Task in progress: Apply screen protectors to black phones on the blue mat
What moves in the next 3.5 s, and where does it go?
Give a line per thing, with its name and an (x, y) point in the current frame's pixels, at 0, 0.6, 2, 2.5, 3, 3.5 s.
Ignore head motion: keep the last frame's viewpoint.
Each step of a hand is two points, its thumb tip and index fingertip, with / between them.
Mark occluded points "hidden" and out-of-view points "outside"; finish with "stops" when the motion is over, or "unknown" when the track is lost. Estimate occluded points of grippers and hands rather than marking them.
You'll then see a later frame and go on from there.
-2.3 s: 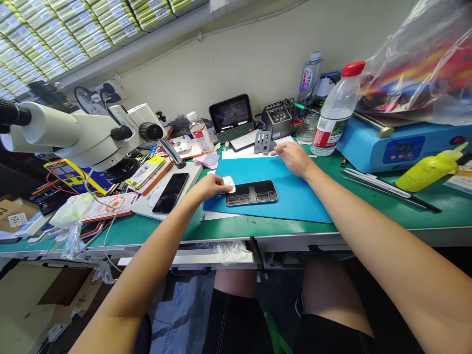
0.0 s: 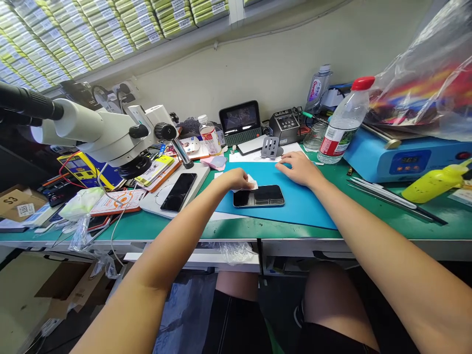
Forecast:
white cleaning wipe: (251, 182) (245, 184) (281, 193) (275, 191) (270, 195) (266, 195)
left hand: (253, 190)/(245, 189) (247, 190)/(238, 190) (282, 197)/(272, 198) (271, 196)/(263, 197) (272, 203)/(262, 205) (267, 202)/(258, 203)

